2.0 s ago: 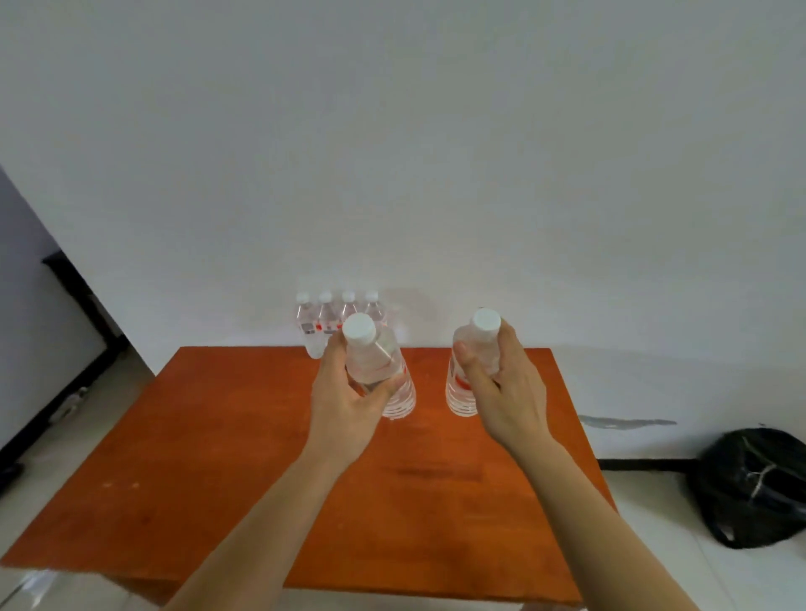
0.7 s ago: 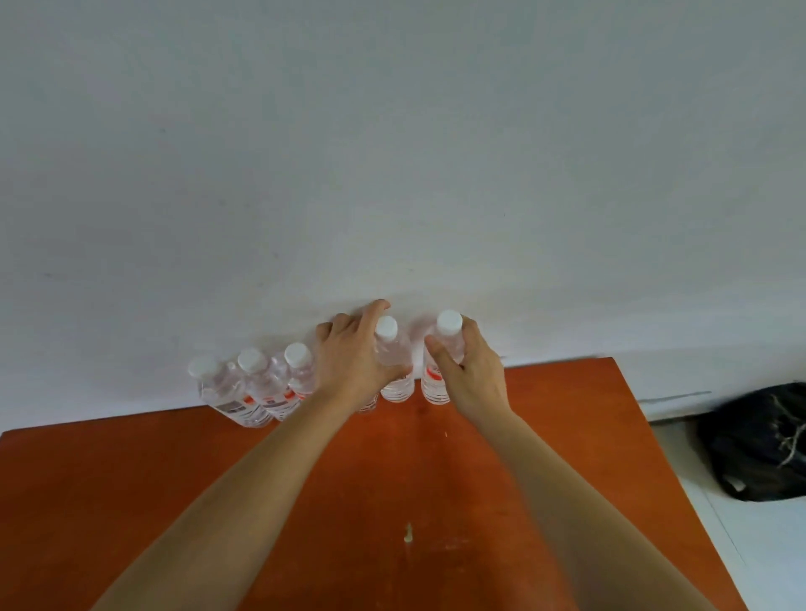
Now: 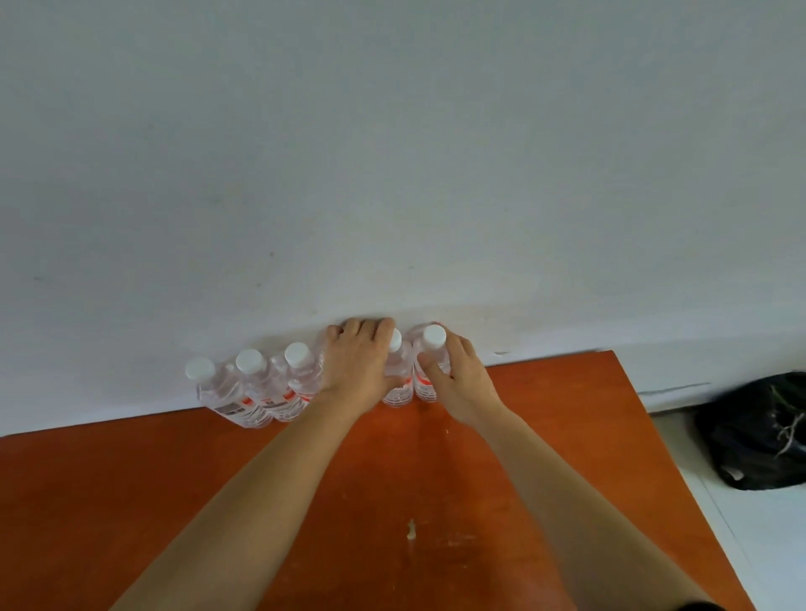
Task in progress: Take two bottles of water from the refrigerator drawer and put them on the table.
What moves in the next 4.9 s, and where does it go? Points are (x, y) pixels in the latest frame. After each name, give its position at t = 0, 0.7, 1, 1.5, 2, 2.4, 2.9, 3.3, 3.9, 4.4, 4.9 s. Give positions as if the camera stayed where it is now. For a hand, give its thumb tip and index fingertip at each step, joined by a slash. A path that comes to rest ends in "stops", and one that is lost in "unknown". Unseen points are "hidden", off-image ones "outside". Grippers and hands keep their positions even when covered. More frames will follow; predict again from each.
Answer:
left hand: (401, 378)/(388, 330) (487, 462)/(452, 366) outside unknown
right hand: (424, 351)/(432, 321) (628, 506)/(701, 434) unknown

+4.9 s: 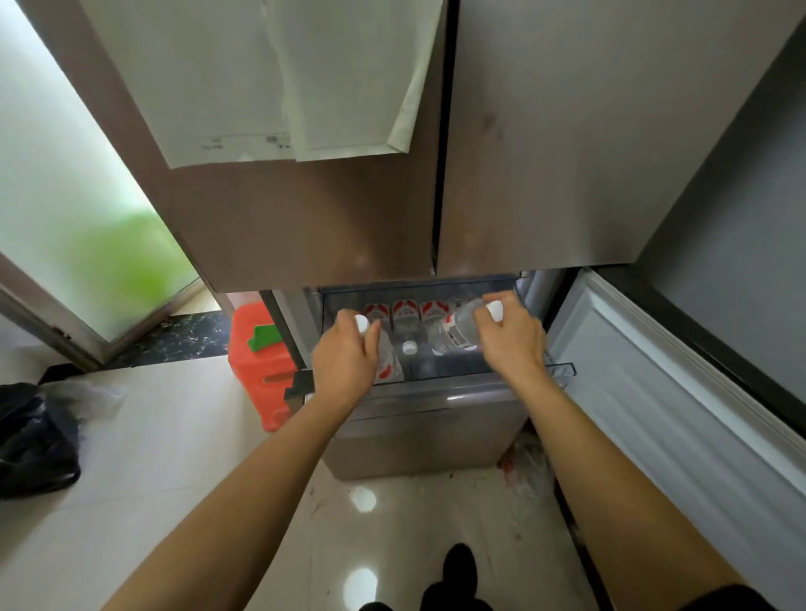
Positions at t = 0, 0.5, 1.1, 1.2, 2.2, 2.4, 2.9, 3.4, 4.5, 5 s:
clear water bottle with red label: (382, 353) (277, 360) outside hidden hidden hidden hidden hidden hidden hidden
clear water bottle with red label: (462, 328) (358, 348) outside outside hidden hidden hidden hidden hidden hidden
left hand: (375, 321)/(355, 327) (235, 315)/(224, 316) outside unknown
right hand: (481, 306)/(483, 299) (352, 303)/(358, 294) outside outside unknown

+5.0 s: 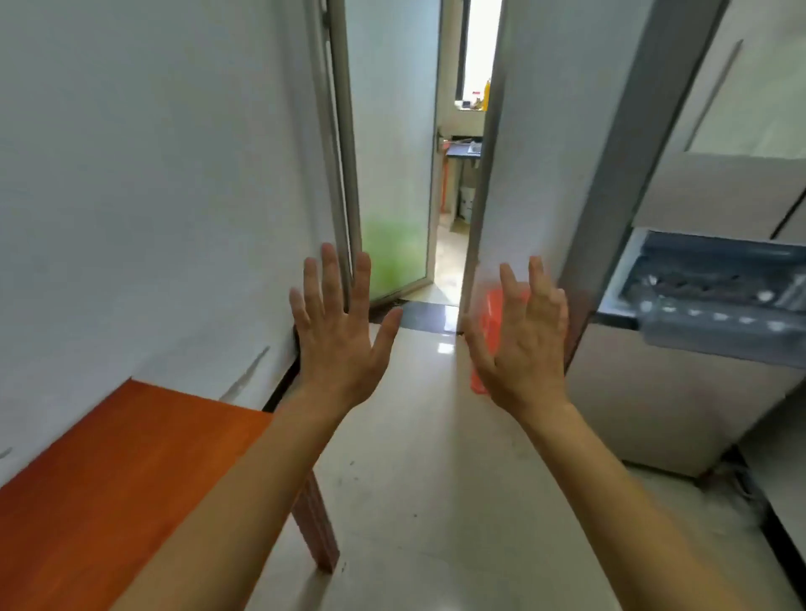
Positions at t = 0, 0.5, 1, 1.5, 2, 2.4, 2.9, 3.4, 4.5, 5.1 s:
clear water bottle with red label: hidden hidden hidden (714, 284) (714, 284) (720, 286) (753, 257) (745, 263) (714, 220) (553, 400)
clear water bottle with red label: hidden hidden hidden (735, 290) (735, 290) (740, 297) (777, 269) (770, 283) (693, 228) (510, 326)
left hand: (393, 309)/(356, 255) (676, 292)/(651, 250) (784, 255)/(770, 224) (746, 284)/(726, 272) (700, 316)/(702, 306) (701, 320)/(706, 321) (729, 277)/(723, 271) (738, 283)/(723, 275) (654, 241)/(640, 234) (477, 422)/(453, 419)
right hand: (470, 314)/(509, 264) (737, 316)/(784, 284) outside (780, 293)/(784, 294) (733, 320)/(710, 307) (745, 332)/(715, 325) (763, 286)/(771, 275) (747, 297)/(760, 285) (669, 248)/(669, 218) (489, 360)/(469, 317)

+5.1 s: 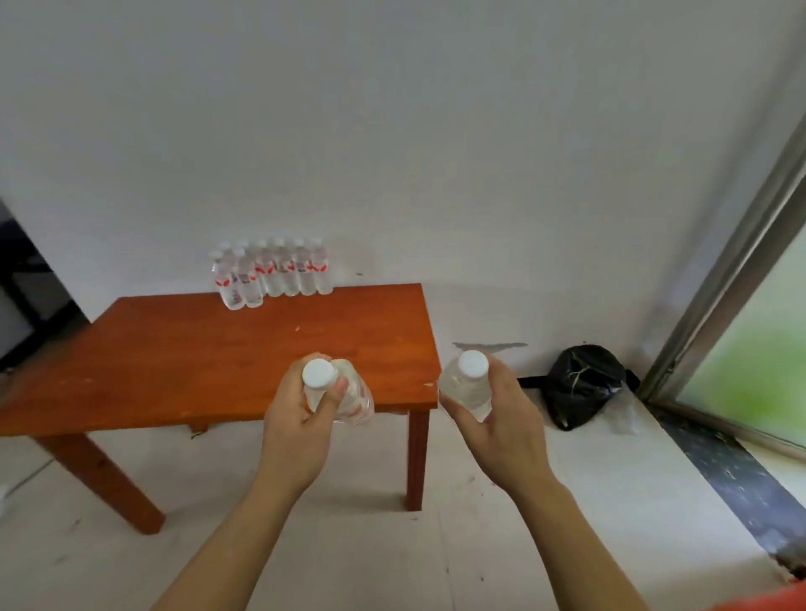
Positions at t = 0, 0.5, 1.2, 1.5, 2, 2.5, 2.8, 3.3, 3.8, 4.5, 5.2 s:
clear water bottle with red label: (341, 391) (269, 295) (255, 257) (260, 263) (263, 268) (262, 274) stops
clear water bottle with red label: (466, 384) (342, 281) (296, 258) (288, 266) (280, 268) stops
left hand: (343, 378)/(335, 357) (270, 286)/(260, 274) (257, 250)/(254, 241) (263, 256)/(260, 252) (265, 259)/(258, 258) (268, 226)/(269, 225) (327, 208)/(333, 194) (538, 352)/(576, 320) outside unknown
right hand: (443, 398)/(468, 357) (330, 288)/(343, 263) (288, 265)/(293, 246) (287, 269)/(288, 254) (280, 268)/(282, 254) (298, 231)/(309, 221) (355, 224)/(373, 213) (621, 435)/(693, 443) unknown

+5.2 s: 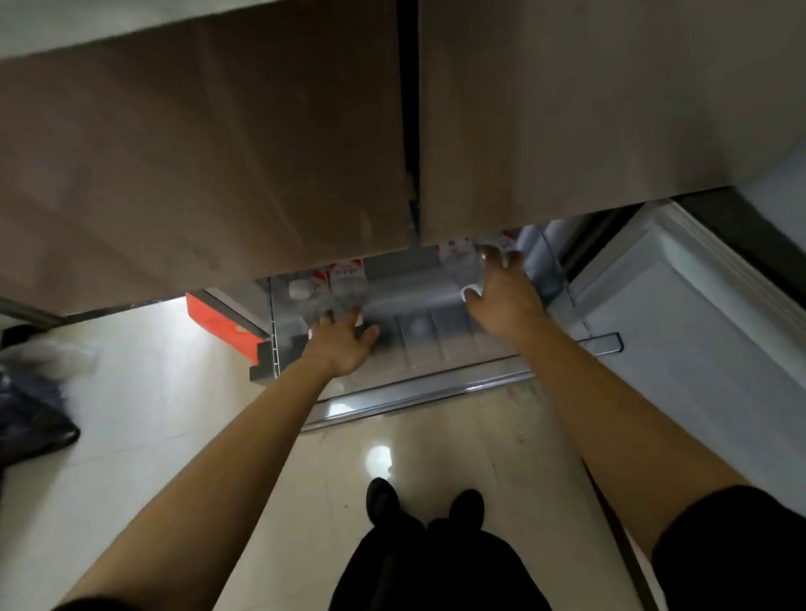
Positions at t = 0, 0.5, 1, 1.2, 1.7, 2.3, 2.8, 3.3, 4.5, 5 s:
clear water bottle with red label: (304, 281) (305, 284) (336, 278) (331, 288) (344, 363) (327, 357) outside hidden hidden hidden
clear water bottle with red label: (492, 244) (485, 246) (446, 272) (446, 274) (450, 333) (447, 328) (66, 567) hidden hidden hidden
left hand: (375, 326)/(358, 298) (353, 298)/(310, 262) (368, 304)/(351, 289) (362, 314)/(352, 307) (345, 334)/(331, 330) (338, 349)/(323, 324) outside unknown
right hand: (466, 290)/(481, 248) (478, 252)/(489, 237) (445, 322)/(466, 265) (454, 305)/(466, 260) (430, 318)/(457, 296) (427, 347)/(458, 292) (83, 564)/(54, 412) unknown

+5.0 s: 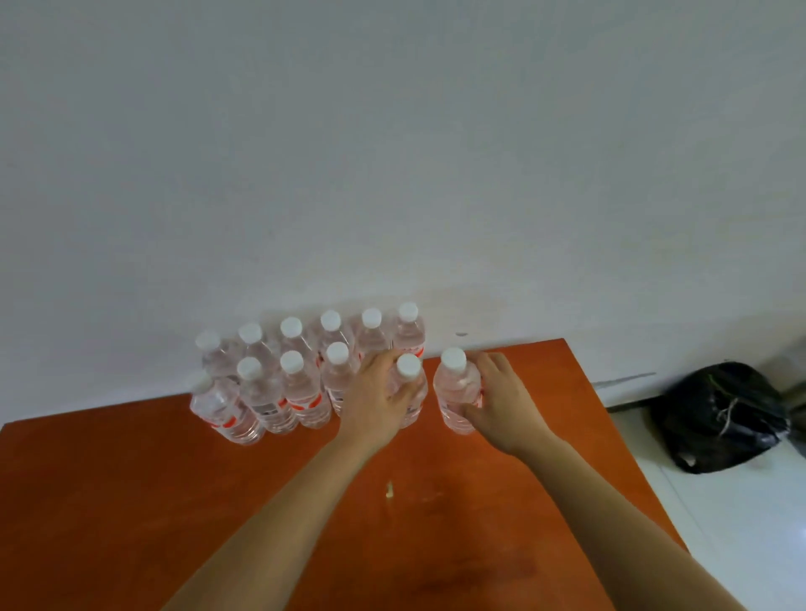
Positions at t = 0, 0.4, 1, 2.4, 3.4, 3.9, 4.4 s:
clear water bottle with red label: (407, 389) (378, 370) (372, 372) hidden hidden hidden hidden
clear water bottle with red label: (458, 392) (413, 365) (408, 363) hidden hidden hidden hidden
left hand: (421, 378)/(409, 357) (389, 362)/(375, 348) (381, 329)/(368, 311) unknown
right hand: (451, 404)/(459, 354) (424, 374)/(416, 342) (424, 347)/(431, 299) unknown

